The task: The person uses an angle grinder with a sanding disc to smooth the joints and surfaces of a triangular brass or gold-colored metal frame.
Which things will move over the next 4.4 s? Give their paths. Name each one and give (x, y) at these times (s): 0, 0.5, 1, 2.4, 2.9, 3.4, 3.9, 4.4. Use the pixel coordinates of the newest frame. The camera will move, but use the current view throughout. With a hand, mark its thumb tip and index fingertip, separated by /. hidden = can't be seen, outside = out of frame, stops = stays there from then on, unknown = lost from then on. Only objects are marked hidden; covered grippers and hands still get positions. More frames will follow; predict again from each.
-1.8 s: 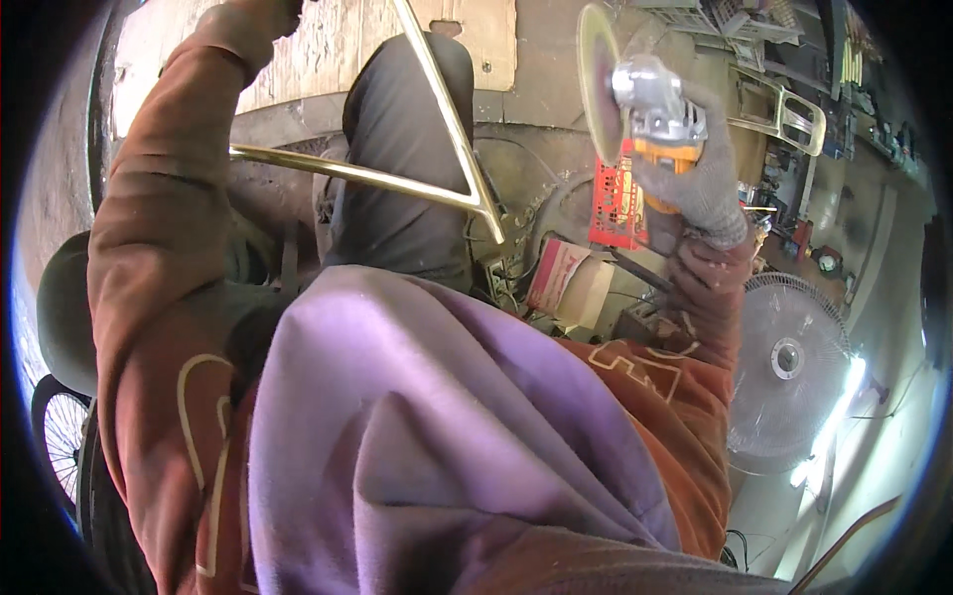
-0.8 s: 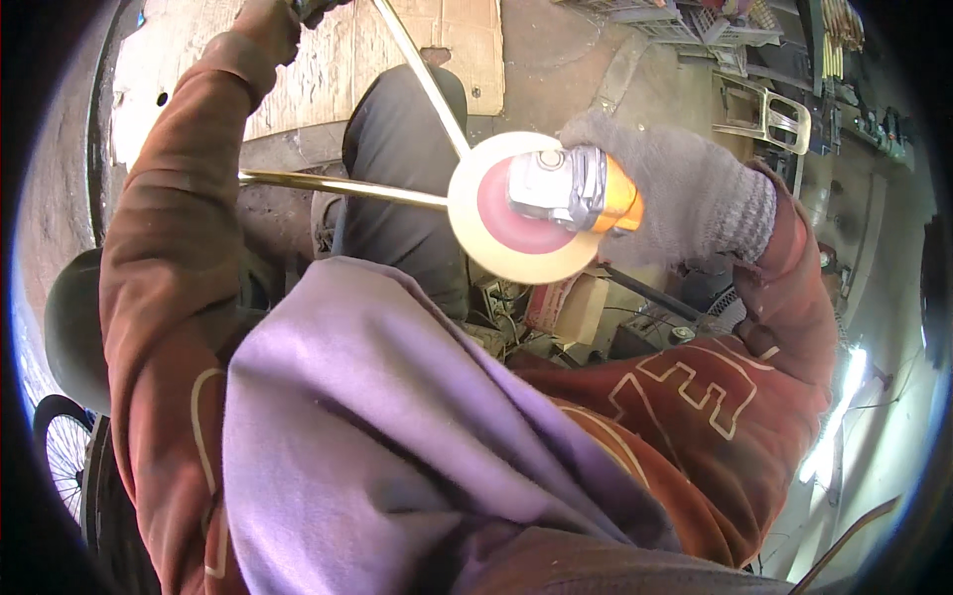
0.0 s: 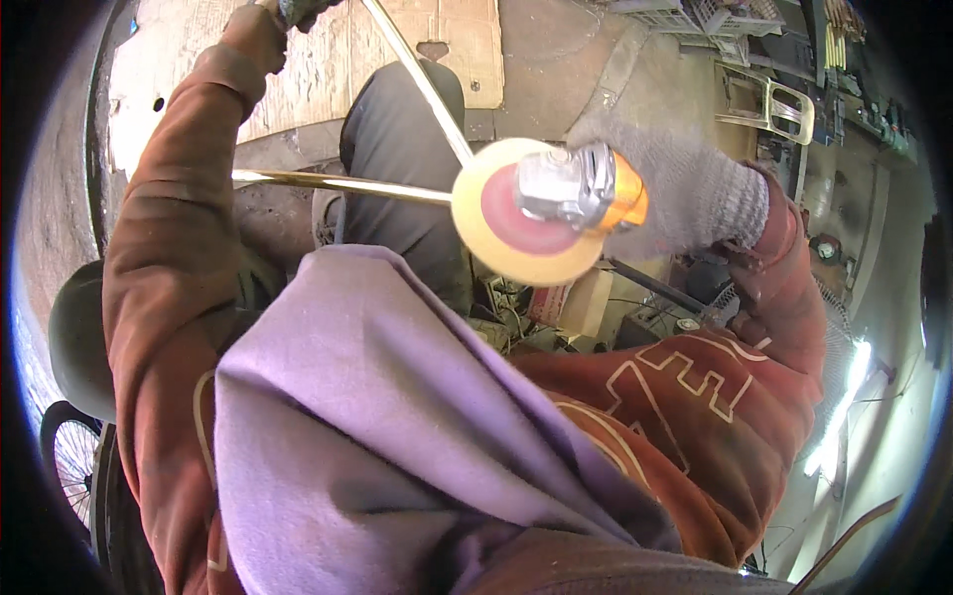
orange angle grinder with sanding disc: (581, 189) (588, 200) (577, 189) (562, 159) (611, 150) (602, 165) (490, 87) (423, 50)
triangular brass tube frame: (421, 82) (418, 87) (416, 86) (414, 65) (411, 91) (395, 110) (390, 125) outside
left hand: outside outside outside outside outside outside outside/(303, 9) unknown
right hand: (612, 235)/(584, 158) (612, 246)/(584, 165) (600, 235)/(575, 159) (594, 212)/(564, 130) (617, 211)/(598, 114) (611, 167)/(587, 136) (493, 86)/(472, 84) (416, 99)/(436, 97)

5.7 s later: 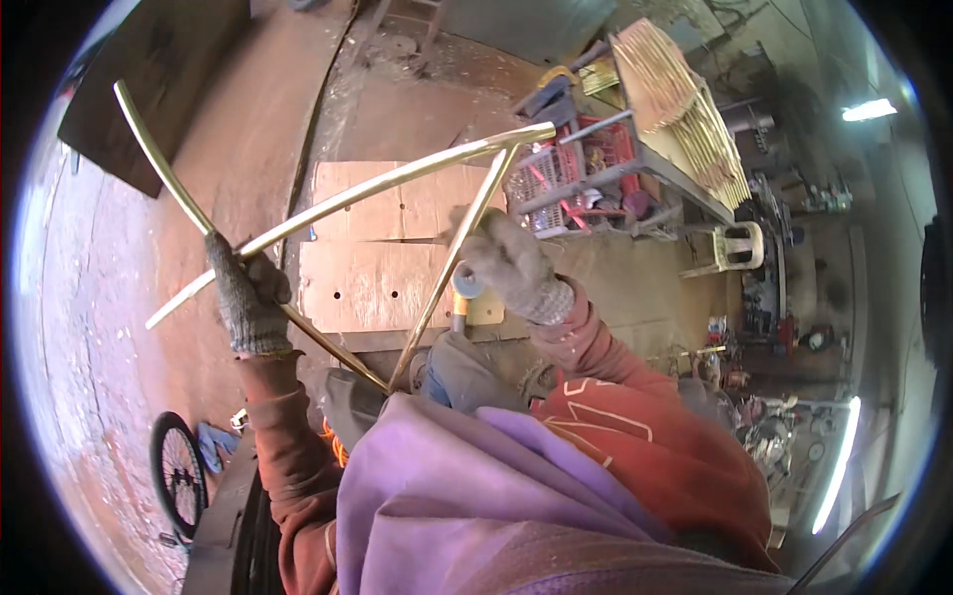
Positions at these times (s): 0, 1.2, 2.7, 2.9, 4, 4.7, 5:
triangular brass tube frame: (387, 178) outside hidden hidden (179, 61) (385, 202) (383, 229)
left hand: (208, 239)/(248, 246) (159, 47)/(164, 76) unknown
right hand: (463, 248)/(454, 226) (304, 7)/(314, 4) unknown

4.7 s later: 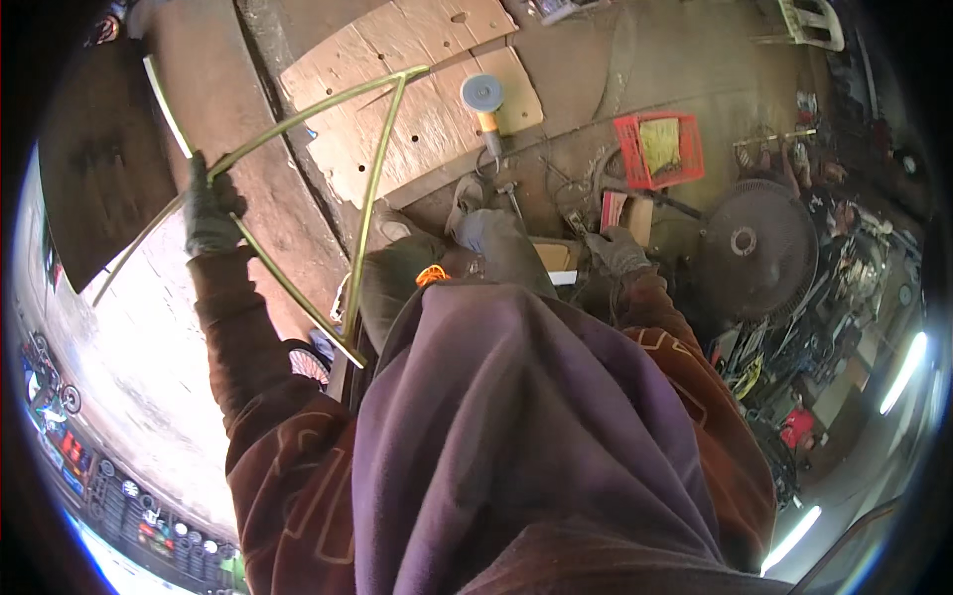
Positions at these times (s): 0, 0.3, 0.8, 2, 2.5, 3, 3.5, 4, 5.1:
orange angle grinder with sanding disc: (487, 119) (487, 119) (487, 119) (530, 115) (500, 116) (470, 129) (461, 131) stops
triangular brass tube frame: (305, 115) (341, 115) (384, 103) (394, 117) (395, 120) (395, 121) (394, 123) (392, 125) (388, 132)
left hand: (197, 152)/(224, 158) (257, 129)/(275, 138) (334, 83)/(332, 100) (347, 122)/(346, 130) (348, 128)/(349, 134) (348, 130)/(348, 138) (347, 131)/(348, 138) (347, 135)/(348, 141) (347, 140)/(351, 146)
right hand: (587, 238)/(595, 244) (554, 177)/(566, 175) (505, 138)/(521, 129) (538, 116)/(528, 108) (502, 132)/(503, 102) (477, 146)/(475, 119) (472, 146)/(468, 118) (468, 144)/(469, 117) (459, 145)/(464, 121)

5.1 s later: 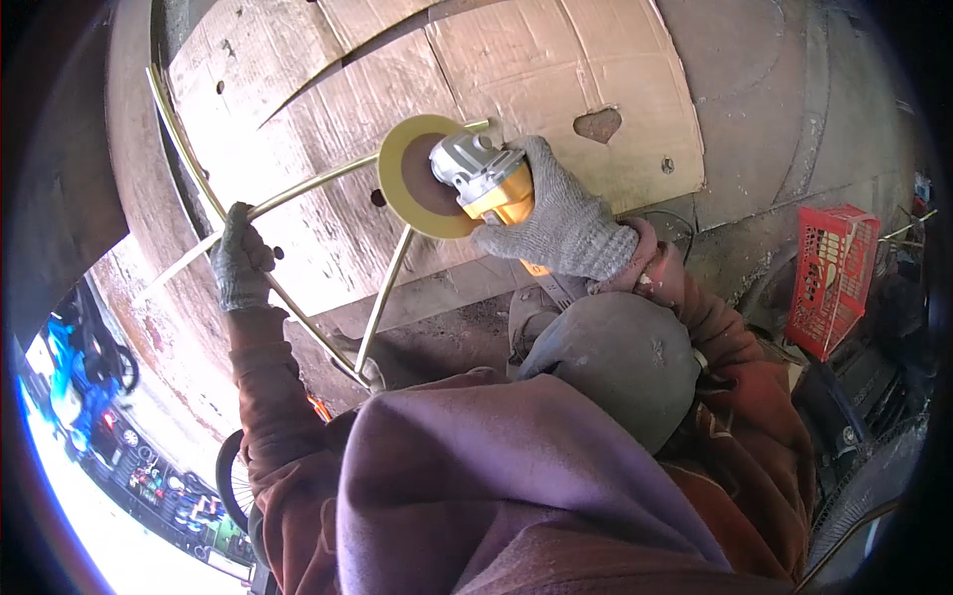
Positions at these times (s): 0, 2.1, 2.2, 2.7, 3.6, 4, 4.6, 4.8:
orange angle grinder with sanding disc: (487, 178) (476, 211) (477, 197) (485, 195) (493, 187) (676, 150) (774, 236) (782, 248)
triangular brass tube frame: (335, 173) (343, 167) (334, 172) (341, 170) (337, 171) (326, 128) (254, 19) (232, 25)
left hand: (237, 205)/(251, 215) (231, 207)/(242, 217) (232, 207)/(244, 218) (235, 204)/(246, 214) (235, 205)/(247, 217) (193, 195)/(209, 211) (98, 213)/(126, 235) (100, 232)/(126, 238)
right hand: (484, 239)/(508, 163) (489, 253)/(508, 175) (488, 249)/(507, 173) (499, 247)/(516, 166) (502, 238)/(524, 157) (647, 183)/(683, 136) (756, 239)/(784, 213) (761, 253)/(796, 228)

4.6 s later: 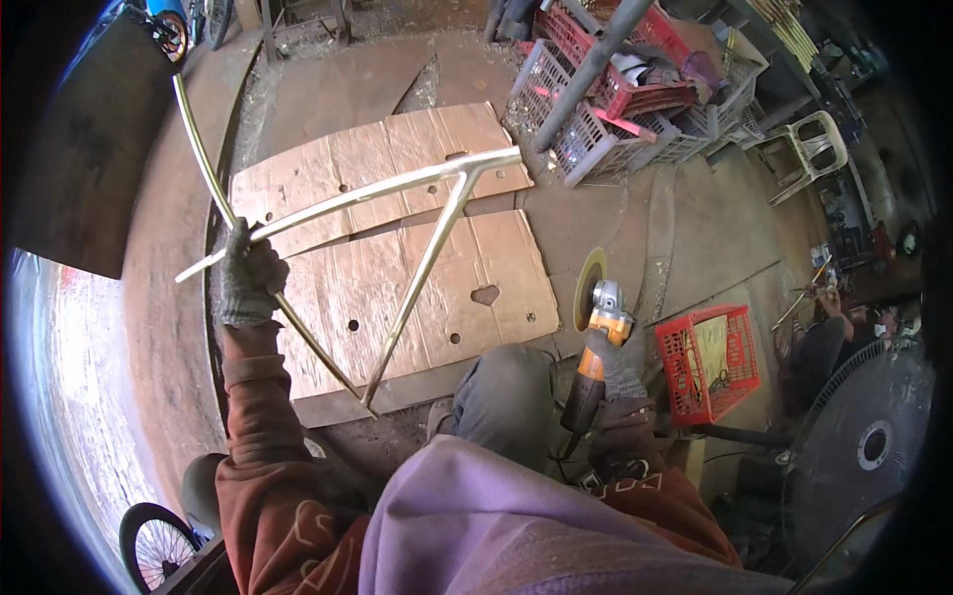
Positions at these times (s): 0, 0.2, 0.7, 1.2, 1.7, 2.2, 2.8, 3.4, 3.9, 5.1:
orange angle grinder with sanding disc: (603, 330) (607, 333) (611, 331) (624, 336) (597, 395) (589, 402) (590, 401) (586, 397) (576, 384) (664, 408)
triangular brass tube frame: (357, 195) (351, 192) (343, 196) (391, 223) (429, 279) (438, 293) (437, 295) (426, 297) (404, 300) (365, 349)
left hand: (239, 218)/(250, 242) (236, 227)/(248, 243) (237, 235)/(250, 251) (287, 243)/(295, 262) (315, 278)/(319, 296) (322, 287)/(329, 305) (312, 288)/(321, 303) (301, 286)/(316, 298) (300, 286)/(312, 299) (235, 203)/(247, 229)
right hand: (587, 333)/(610, 316) (589, 337)/(617, 319) (593, 338)/(624, 316) (600, 380)/(643, 320) (592, 442)/(624, 360) (588, 443)/(621, 372) (590, 445)/(619, 366) (580, 448)/(614, 364) (570, 442)/(604, 357) (638, 442)/(675, 377)

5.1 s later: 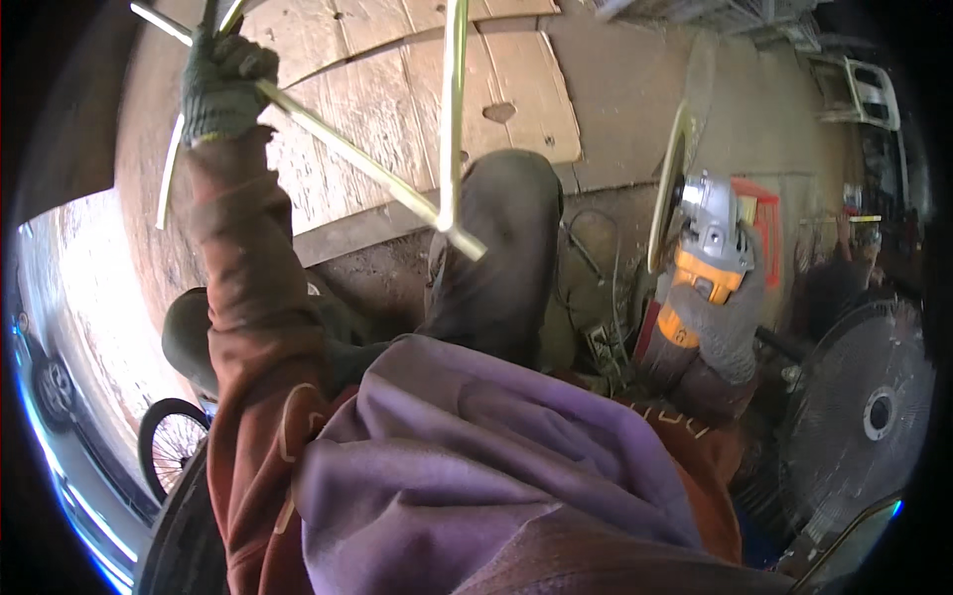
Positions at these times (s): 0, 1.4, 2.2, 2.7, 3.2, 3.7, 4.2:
orange angle grinder with sanding disc: (707, 253) (630, 232) (586, 226) (725, 187) (708, 192) (670, 228) (648, 221)
triangular brass tube frame: (357, 156) (421, 100) (411, 110) outside outside (453, 55) (449, 83)
left hand: (208, 27)/(222, 47) (260, 13)/(269, 34) (264, 28)/(272, 46) (176, 4)/outside outside outside/(301, 14) (268, 25)/(295, 43)
right hand: (674, 288)/(721, 221) (651, 288)/(644, 188) (615, 279)/(612, 182) (700, 239)/(737, 163) (684, 247)/(727, 178) (657, 289)/(696, 197) (636, 279)/(678, 190)

